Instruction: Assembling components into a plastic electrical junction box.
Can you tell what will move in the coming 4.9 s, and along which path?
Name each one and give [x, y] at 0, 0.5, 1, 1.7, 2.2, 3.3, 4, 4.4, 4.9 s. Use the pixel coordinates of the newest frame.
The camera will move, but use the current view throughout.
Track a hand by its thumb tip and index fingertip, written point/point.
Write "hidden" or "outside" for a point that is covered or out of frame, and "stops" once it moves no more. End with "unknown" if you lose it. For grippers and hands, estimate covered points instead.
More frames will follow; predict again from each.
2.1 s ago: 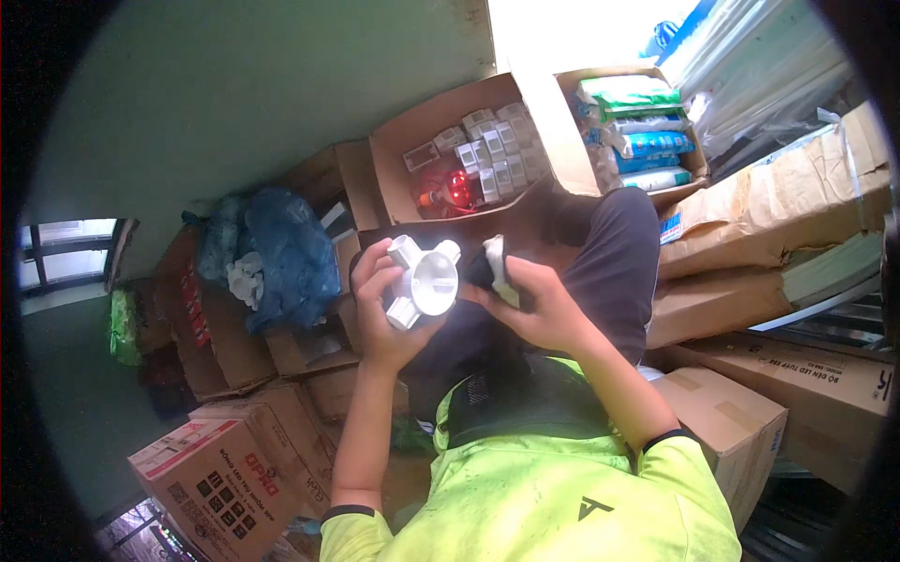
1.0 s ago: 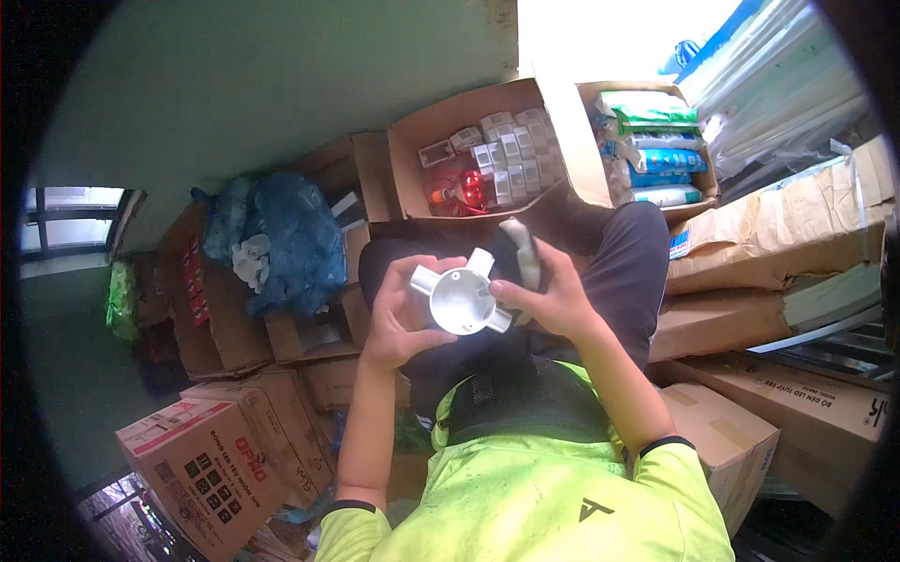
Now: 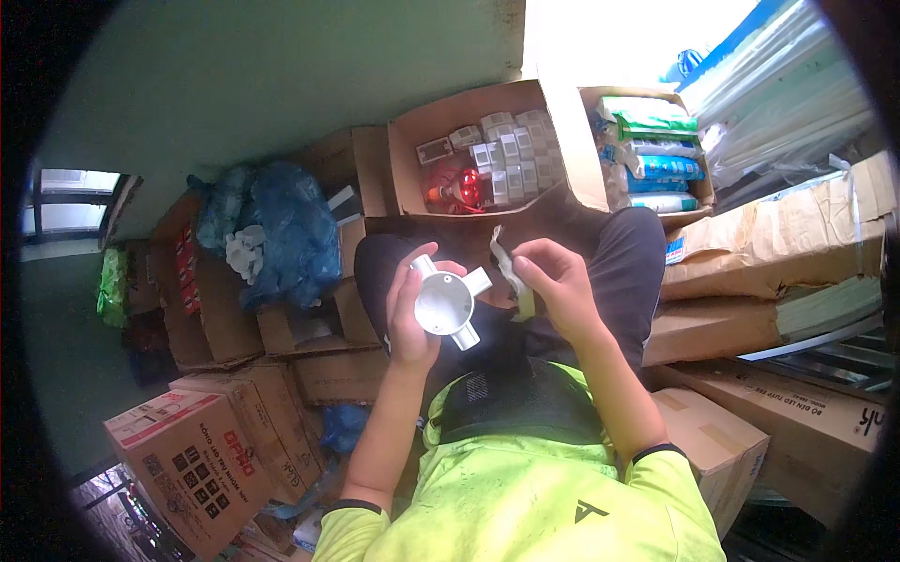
white three-way junction box: [444, 303] [434, 318] [430, 323] [432, 316] [439, 312] [454, 308] [447, 309] [445, 327] [428, 349]
black cloth with pale trim: [510, 278] [498, 310] [501, 322] [516, 330] [497, 298] [503, 303] [497, 274] [503, 309] [503, 327]
left hand: [411, 270]/[434, 246] [404, 279]/[433, 256] [403, 280]/[441, 255] [398, 282]/[428, 254] [411, 284]/[431, 254] [431, 282]/[439, 251] [408, 278]/[452, 272] [420, 282]/[469, 301] [426, 297]/[469, 332]
right hand: [515, 265]/[508, 263] [495, 331]/[489, 322] [493, 356]/[498, 343] [508, 310]/[482, 316] [488, 299]/[482, 290] [493, 299]/[487, 298] [492, 288]/[490, 266] [492, 332]/[492, 321] [512, 353]/[508, 340]

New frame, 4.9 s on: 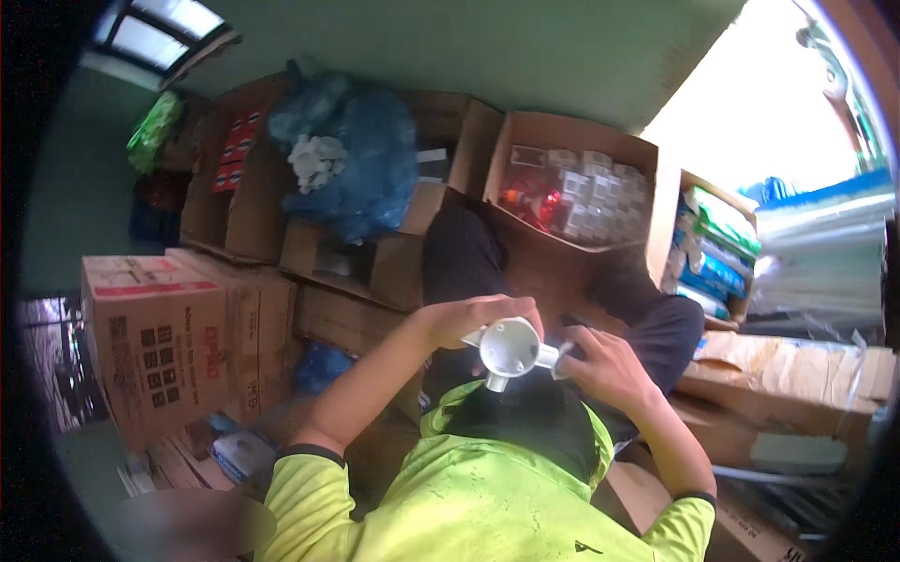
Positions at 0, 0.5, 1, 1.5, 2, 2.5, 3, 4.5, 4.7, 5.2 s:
white three-way junction box: [509, 347] [492, 318] [458, 284] [385, 224] [317, 167] [301, 163] [301, 163] hidden hidden hidden
white three-way junction box: hidden hidden hidden hidden hidden hidden hidden [336, 148] [410, 174] [533, 230]
black cloth with pale trim: [567, 353] [547, 343] [508, 306] [449, 237] [481, 242] [480, 241] [479, 242] [529, 231] [570, 224] [638, 267]
left hand: [530, 299]/[540, 345] [527, 321]/[526, 310] [482, 325]/[480, 264] [385, 221]/[394, 217] [328, 160]/[320, 161] [347, 170]/[342, 162] [380, 159]/[380, 154] [305, 156]/[316, 150] [369, 172]/[384, 163] [487, 206]/[535, 190]
right hand: [563, 379]/[567, 367] [545, 327]/[541, 353] [497, 278]/[494, 288] [448, 218]/[452, 215] [483, 226]/[482, 227] [481, 226]/[481, 228] [480, 229]/[481, 232] [554, 233]/[543, 190] [593, 243]/[602, 188] [674, 253]/[669, 221]

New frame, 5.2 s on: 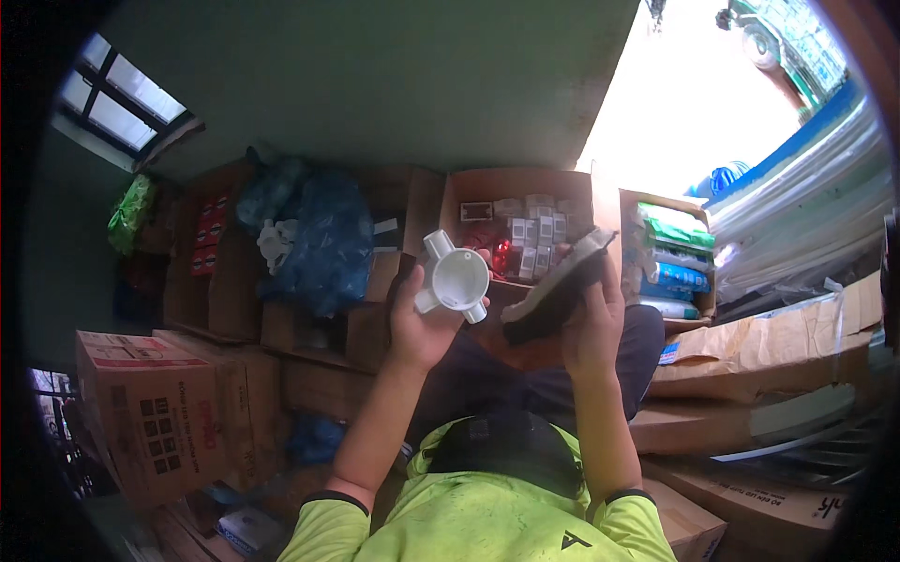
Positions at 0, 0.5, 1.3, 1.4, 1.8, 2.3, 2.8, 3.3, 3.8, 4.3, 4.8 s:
white three-way junction box: [458, 278] [481, 300] [479, 308] [481, 315] [474, 306] [473, 320] [482, 318] [477, 308] [487, 310] [488, 310] [489, 326]
black cloth with pale trim: [558, 289] [501, 295] [500, 311] [500, 320] [529, 305] [499, 319] [533, 331] [508, 314] [501, 322] [490, 332] [550, 309]
left hand: [414, 266]/[457, 244] [460, 293]/[474, 270] [447, 280]/[497, 287] [451, 279]/[503, 291] [433, 263]/[491, 279] [446, 279]/[491, 287] [445, 273]/[496, 287] [448, 273]/[481, 277] [463, 279]/[494, 284] [471, 296]/[491, 284] [428, 294]/[496, 297]
right hand: [587, 269]/[581, 242] [497, 325]/[495, 313] [496, 356]/[492, 329] [493, 362]/[489, 336] [518, 339]/[526, 308] [480, 356]/[489, 337] [526, 342]/[532, 325] [498, 352]/[504, 323] [496, 352]/[501, 325] [477, 356]/[485, 323] [545, 330]/[540, 307]

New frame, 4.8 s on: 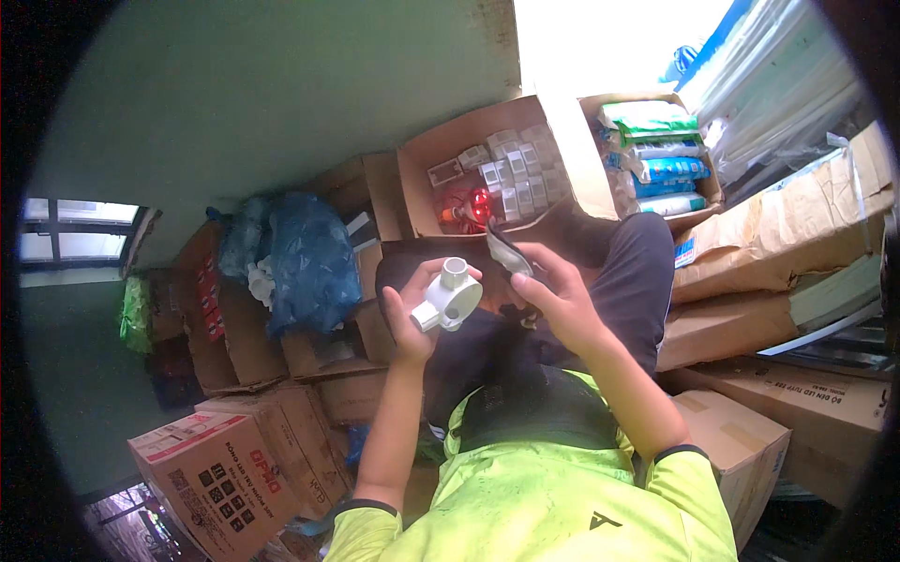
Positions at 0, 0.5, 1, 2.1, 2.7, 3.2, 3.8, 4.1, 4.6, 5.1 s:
white three-way junction box: [453, 296] [455, 350] [455, 301] [444, 314] [465, 315] [471, 329] [439, 304] [443, 300] [455, 295] [439, 299]
black cloth with pale trim: [510, 257] [513, 340] [507, 299] [526, 289] [501, 267] [507, 294] [494, 316] [506, 299] [505, 289] [531, 259]
left hand: [375, 288]/[454, 263] [415, 282]/[480, 331] [423, 272]/[461, 263] [416, 286]/[451, 285] [463, 303]/[466, 297] [455, 300]/[469, 310] [397, 292]/[425, 266] [401, 278]/[438, 265] [413, 281]/[459, 280] [401, 284]/[441, 274]
right hand: [511, 283]/[500, 259] [505, 363]/[499, 351] [489, 314]/[487, 308] [518, 291]/[524, 299] [501, 297]/[496, 266] [487, 322]/[488, 300] [477, 333]/[466, 308] [513, 319]/[502, 308] [508, 311]/[497, 299] [531, 270]/[526, 248]

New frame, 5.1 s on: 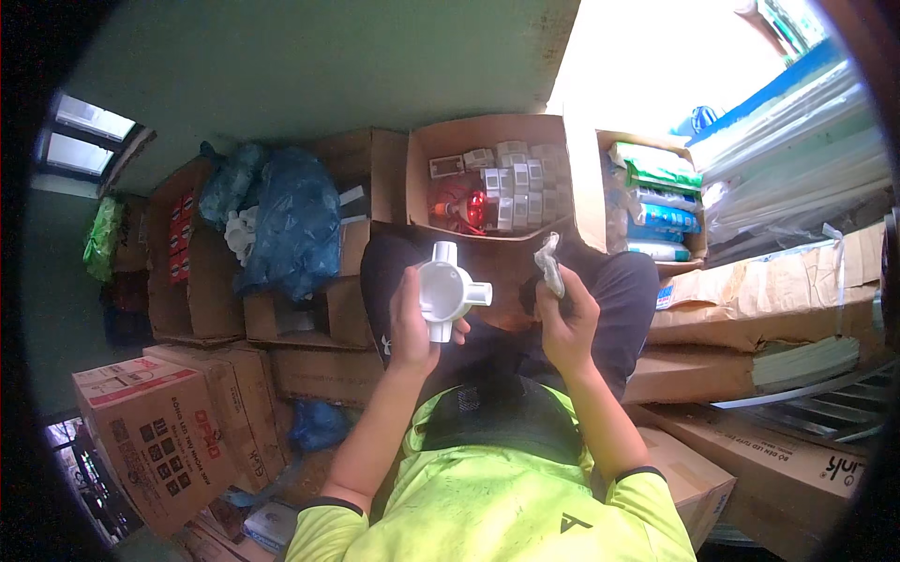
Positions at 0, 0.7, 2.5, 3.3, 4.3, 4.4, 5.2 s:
white three-way junction box: [443, 292] [447, 274] [478, 315] [399, 311] [262, 219] stops
black cloth with pale trim: [544, 274] [551, 279] [511, 301] [438, 274] [461, 260] [459, 258] [457, 254]
left hand: [408, 268]/[448, 267] [422, 236]/[443, 245] [461, 285]/[487, 310] [365, 291]/[383, 275] [274, 258]/[277, 251] [283, 259]/[289, 255] [313, 246]/[313, 247]
right hand: [542, 284]/[542, 262] [544, 293]/[546, 272] [511, 309]/[495, 311] [421, 281]/[433, 279] [463, 254]/[470, 251] stops

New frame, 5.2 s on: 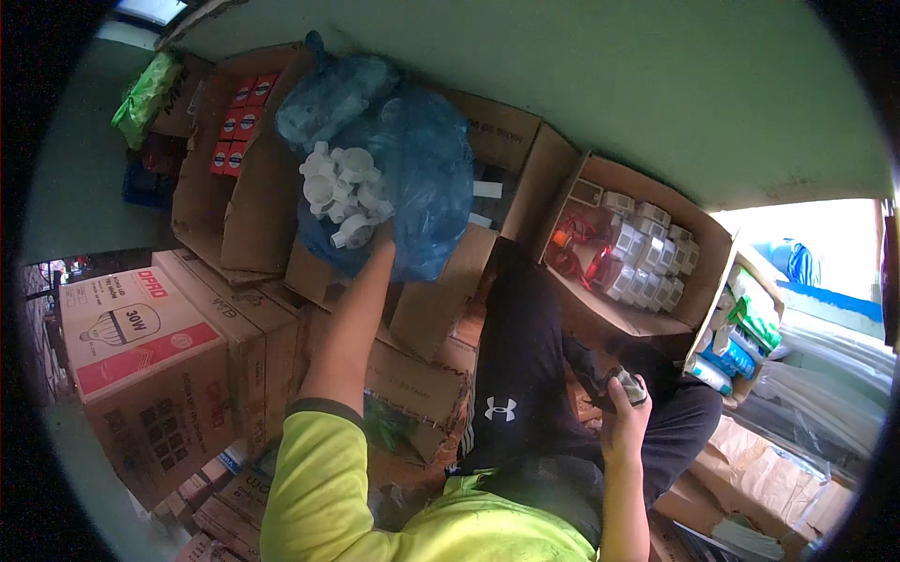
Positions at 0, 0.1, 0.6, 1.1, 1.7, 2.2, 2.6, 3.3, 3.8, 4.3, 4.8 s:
white three-way junction box: hidden hidden [318, 179] [421, 380] [574, 484] [579, 488] [579, 435] [603, 490] [592, 472] [597, 483] [596, 479]
black cloth with pale trim: [609, 381] [611, 384] [619, 410] [659, 429] [697, 481] [662, 456] [660, 470] [618, 487] [663, 476] [615, 500] [599, 484]
left hand: [406, 218]/[402, 217] [395, 210]/[391, 210] [307, 179]/[298, 188] [340, 355]/[392, 331] [555, 455]/[608, 456] [568, 453]/[618, 459] [576, 421]/[579, 396] [604, 492]/[588, 475] [591, 472]/[582, 445] [600, 485]/[586, 460] [607, 475]/[581, 461]
right hand: [614, 380]/[622, 377] [617, 381]/[625, 379] [630, 406]/[639, 404] [677, 437]/[668, 434] [709, 513]/[738, 466] [676, 468]/[696, 437] [680, 470]/[693, 442] [591, 509]/[607, 492] [663, 492]/[674, 464] [599, 516]/[618, 496] [592, 490]/[602, 477]

